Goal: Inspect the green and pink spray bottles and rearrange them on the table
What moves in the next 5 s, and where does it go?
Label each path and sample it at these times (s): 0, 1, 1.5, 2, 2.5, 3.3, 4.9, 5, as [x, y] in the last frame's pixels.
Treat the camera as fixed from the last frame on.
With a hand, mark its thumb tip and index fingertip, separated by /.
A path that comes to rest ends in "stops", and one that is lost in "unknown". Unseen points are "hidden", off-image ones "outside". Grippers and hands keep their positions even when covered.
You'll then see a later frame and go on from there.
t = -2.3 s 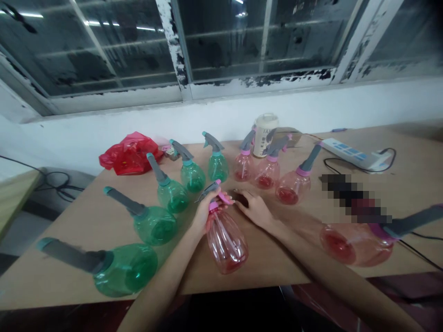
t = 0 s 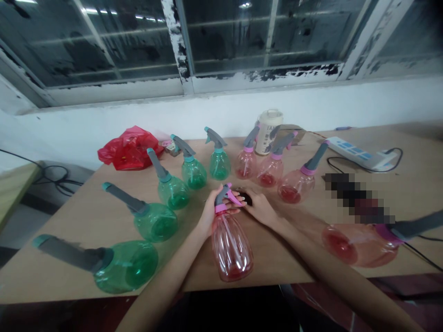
pink spray bottle: [230, 240] [232, 241] [231, 239] [231, 239] [232, 236] [232, 238] [292, 221] [292, 220]
left hand: [222, 186]/[238, 193] [223, 186]/[238, 194] [222, 187]/[236, 192] [227, 189]/[235, 195] [221, 185]/[232, 191] [222, 187]/[235, 192] [325, 214]/[317, 185] [319, 219]/[309, 181]
right hand: [243, 201]/[236, 192] [242, 202]/[236, 192] [242, 201]/[236, 193] [243, 201]/[236, 194] [238, 202]/[235, 192] [241, 200]/[236, 192] [397, 285]/[394, 272] unknown

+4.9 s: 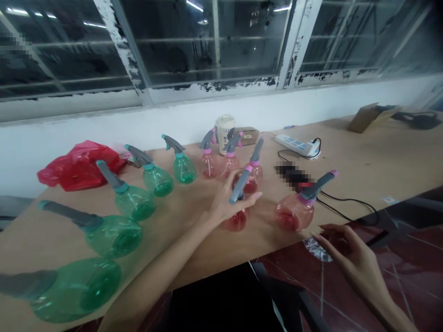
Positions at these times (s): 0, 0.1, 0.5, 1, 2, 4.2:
pink spray bottle: [237, 207] [237, 207] [247, 208] [246, 207] [270, 191] [277, 191]
left hand: [259, 197]/[252, 175] [256, 202]/[247, 173] [254, 217]/[239, 183] [257, 226]/[232, 185] [280, 206]/[264, 182] [166, 267]/[167, 248]

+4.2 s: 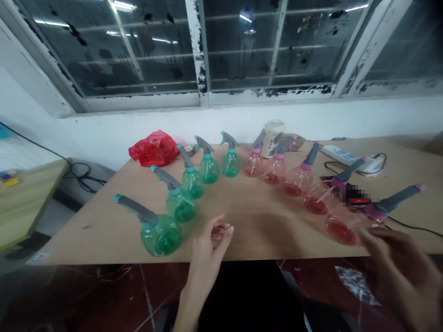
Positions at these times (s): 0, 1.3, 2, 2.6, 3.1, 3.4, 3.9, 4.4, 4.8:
green spray bottle: [159, 231] [159, 231] [162, 240] [242, 234] [262, 221] [263, 218] [263, 218] [261, 230] [266, 243]
left hand: [230, 229]/[226, 217] [209, 249]/[208, 239] [179, 248]/[151, 233] [253, 257]/[232, 223] [269, 242]/[251, 210] [271, 240]/[252, 208] [269, 240]/[250, 209] [214, 215]/[219, 216] [230, 221]/[229, 219]
right hand: [342, 234]/[341, 224] [168, 201]/[173, 190] [206, 217]/[209, 201] [227, 218]/[226, 198] [254, 199]/[251, 190] [255, 198]/[254, 189] [256, 198]/[255, 187] [267, 181]/[263, 189] [256, 197]/[245, 201]

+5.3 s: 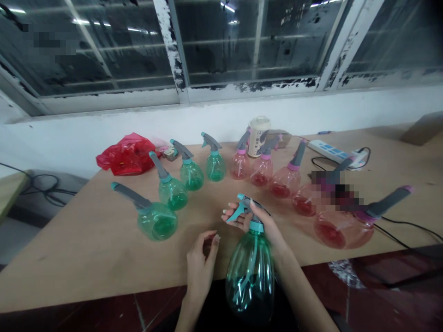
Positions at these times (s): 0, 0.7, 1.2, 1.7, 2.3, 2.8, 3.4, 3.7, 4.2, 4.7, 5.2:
green spray bottle: [251, 267] [261, 261] [260, 260] [257, 261] [261, 240] [252, 243] [254, 250] [255, 254] [250, 251] [254, 256] [253, 249]
right hand: [250, 201]/[234, 207] [271, 188]/[257, 198] [272, 192]/[256, 196] [266, 193]/[253, 198] [270, 185]/[259, 185] [264, 188]/[253, 185] [267, 186]/[259, 196] [263, 194]/[250, 199] [273, 192]/[248, 191] [271, 188]/[249, 198] [265, 195]/[244, 196]

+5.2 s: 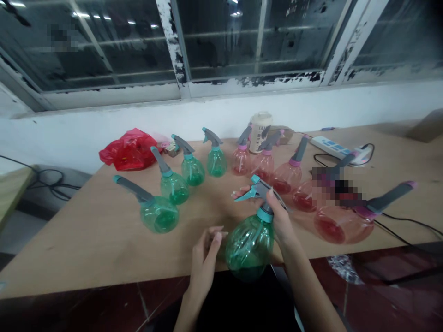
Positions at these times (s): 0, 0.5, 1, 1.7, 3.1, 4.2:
green spray bottle: [251, 242] [230, 245] [142, 273] [137, 252] stops
left hand: [217, 235]/[221, 230] [244, 263]/[220, 223] [166, 277]/[132, 264] [149, 273]/[92, 268] [243, 203]/[240, 202] [211, 240]/[208, 232]
right hand: [265, 189]/[244, 190] [208, 243]/[202, 215] [177, 302]/[167, 228] [215, 254]/[212, 223] [228, 273]/[227, 259] [337, 269]/[345, 270]

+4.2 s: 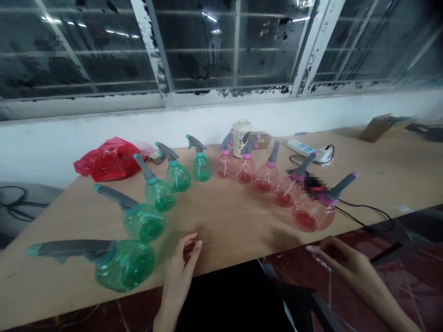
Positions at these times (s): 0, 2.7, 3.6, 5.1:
pink spray bottle: [316, 210] [312, 227] hidden [262, 247]
left hand: [198, 243]/[196, 236] [224, 237]/[222, 232] stops
right hand: [310, 254]/[318, 255] [318, 203]/[315, 195] unknown

